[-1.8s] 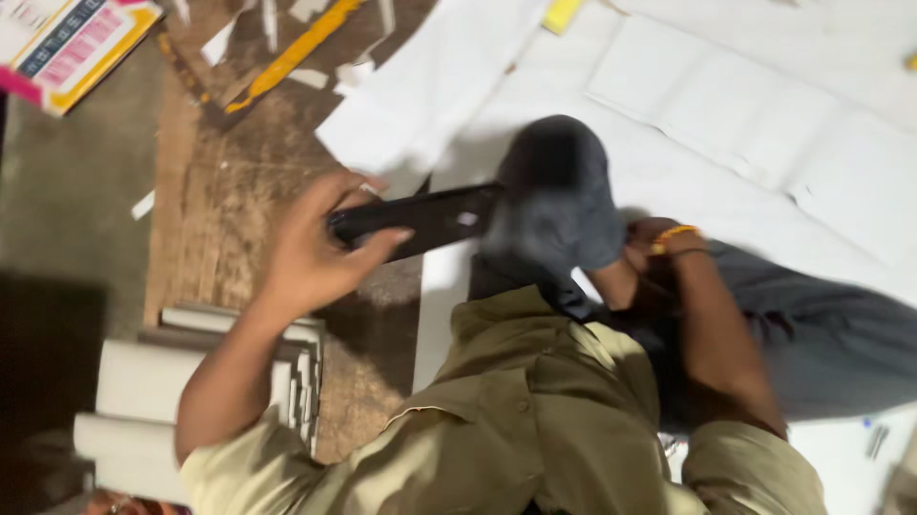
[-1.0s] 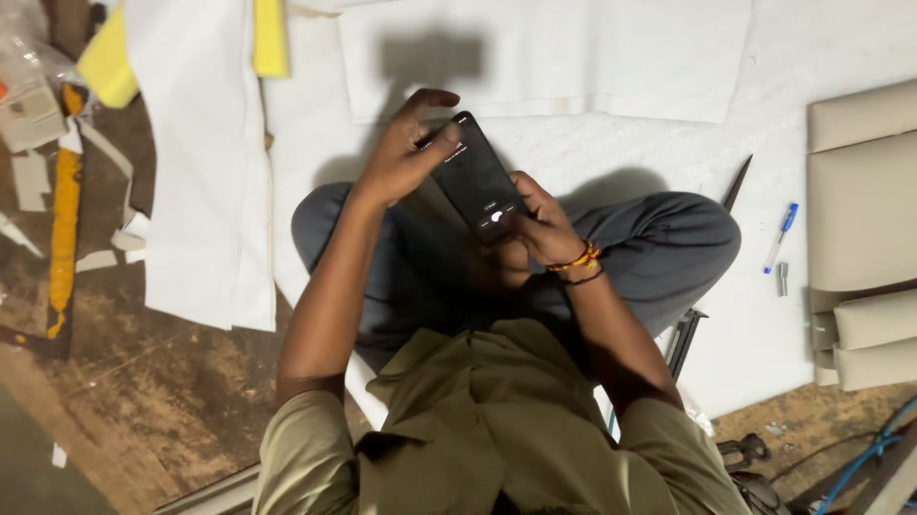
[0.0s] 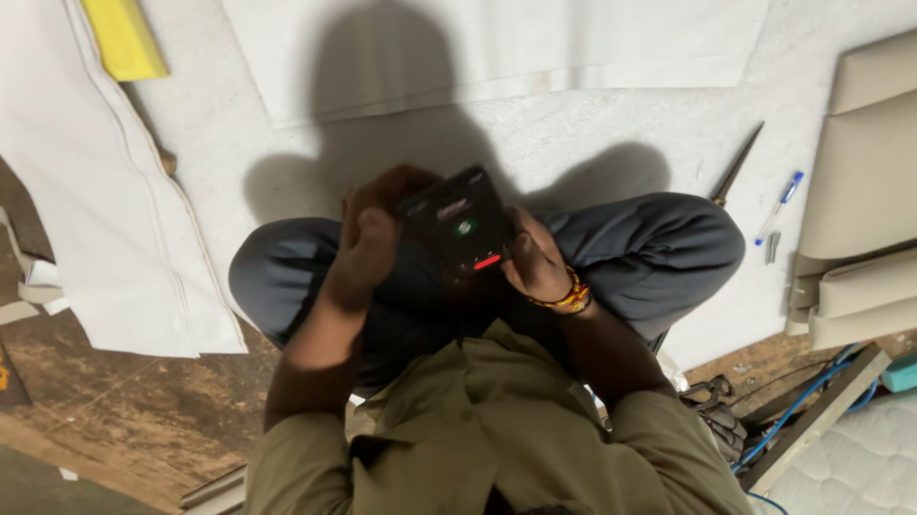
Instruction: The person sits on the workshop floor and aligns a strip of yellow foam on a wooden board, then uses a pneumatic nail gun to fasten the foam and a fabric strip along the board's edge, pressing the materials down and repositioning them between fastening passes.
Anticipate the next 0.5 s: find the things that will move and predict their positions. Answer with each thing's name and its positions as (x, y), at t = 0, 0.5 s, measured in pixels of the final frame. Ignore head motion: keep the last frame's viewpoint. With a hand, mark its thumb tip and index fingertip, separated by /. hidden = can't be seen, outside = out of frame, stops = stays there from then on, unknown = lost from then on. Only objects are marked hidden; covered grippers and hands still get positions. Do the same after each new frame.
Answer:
black smartphone: (461, 225) (401, 495)
left hand: (372, 209)/(427, 177) (486, 180)/(476, 167)
right hand: (518, 237)/(485, 219) outside

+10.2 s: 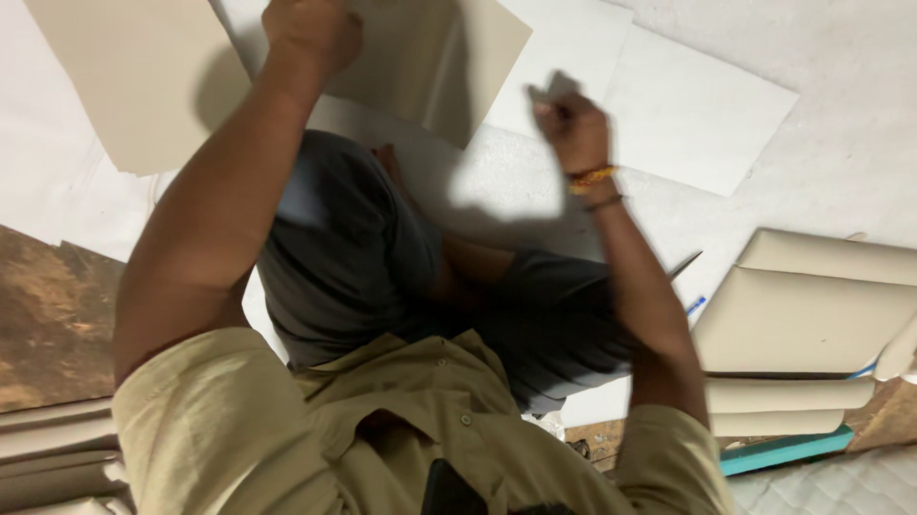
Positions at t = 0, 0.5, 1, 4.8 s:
beige fabric sheet: (408, 60) (417, 51) (476, 54) outside
left hand: (359, 12)/(342, 6) (354, 22)/(341, 6) (392, 33)/outside outside
right hand: (528, 93)/(547, 95) (514, 51)/(536, 58) (583, 53)/(618, 41) (678, 111)/(684, 92)

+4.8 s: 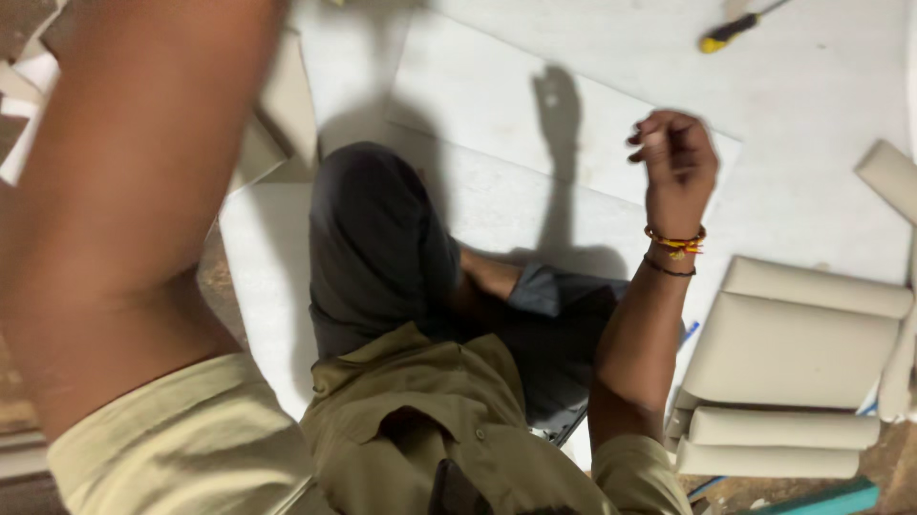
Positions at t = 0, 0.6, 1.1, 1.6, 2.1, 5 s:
wooden board with yellow foam: hidden (340, 128) (321, 125) (345, 121) (347, 121) (569, 143)
left hand: (426, 53)/(416, 38) (532, 168)/(526, 155) (492, 164)/(488, 155) (498, 173)/(495, 169) (493, 192)/(496, 187) unknown
right hand: (652, 130)/(654, 119) (605, 191)/(628, 190) (709, 222)/(707, 222) (611, 240)/(617, 231) (576, 253)/(578, 252) (719, 163)/(720, 156)

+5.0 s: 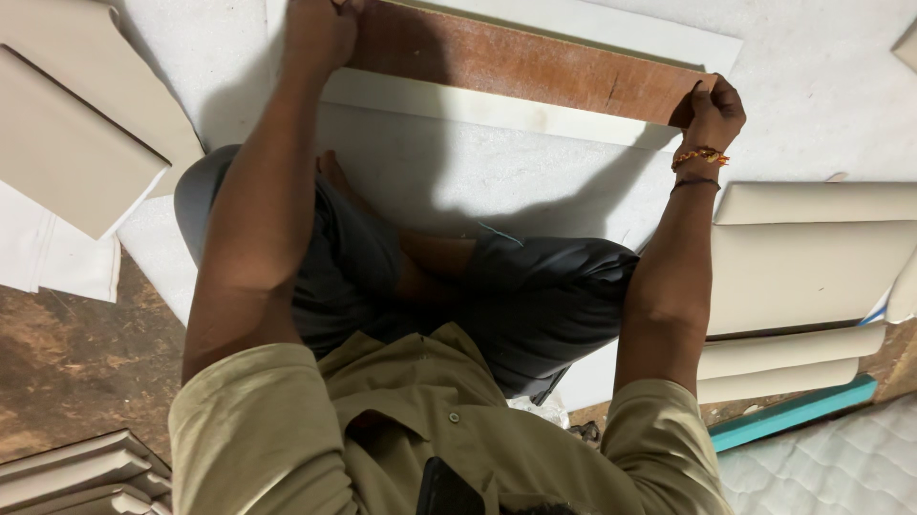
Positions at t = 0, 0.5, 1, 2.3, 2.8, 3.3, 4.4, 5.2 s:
wooden board with yellow foam: (523, 64) (523, 61) (499, 60) (510, 70) (500, 61) (493, 68) (479, 113) (479, 113)
white fabric strip: (516, 114) (516, 114) (516, 114) (516, 114) (516, 114) (516, 114) (496, 111) (434, 143)
right hand: (706, 66)/(708, 56) (699, 65)/(706, 55) (714, 74)/(697, 86) (701, 67)/(723, 65) (696, 86)/(695, 93) (689, 76)/(689, 91) (698, 96)/(714, 101) (647, 124)/(650, 125)

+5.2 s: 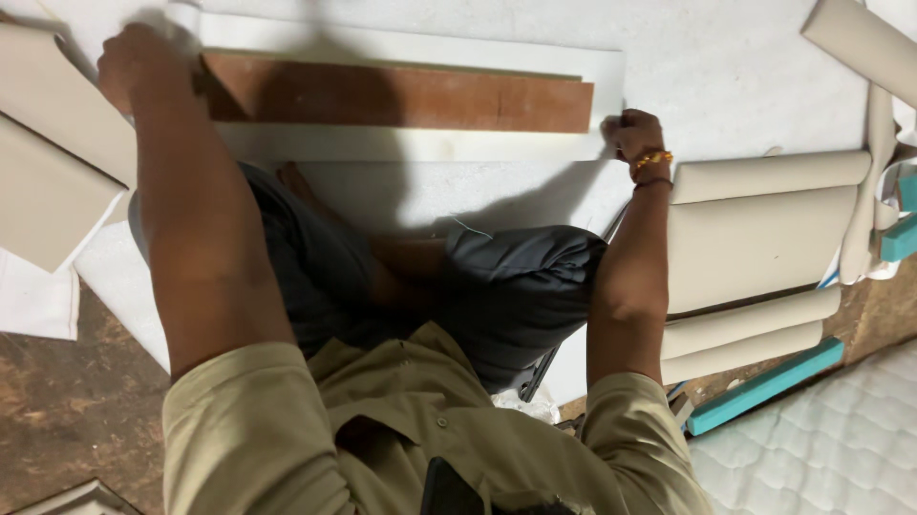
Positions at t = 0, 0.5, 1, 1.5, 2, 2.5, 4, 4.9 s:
wooden board with yellow foam: (397, 94) (397, 94) (474, 98) (536, 33) (612, 50) (516, 39) (587, 54) (578, 57)
white fabric strip: (397, 145) (418, 67) (418, 67) (418, 67) (418, 67) (418, 67) (419, 76) (426, 77)
left hand: (193, 39)/(159, 43) (170, 15)/(135, 3) unknown
right hand: (600, 117)/(602, 118) (602, 102)/(617, 100) (555, 127)/(567, 131) (537, 155)/(555, 148) (542, 133)/(566, 131) (540, 155)/(555, 146) (555, 165)/(546, 177) (566, 136)/(557, 143)

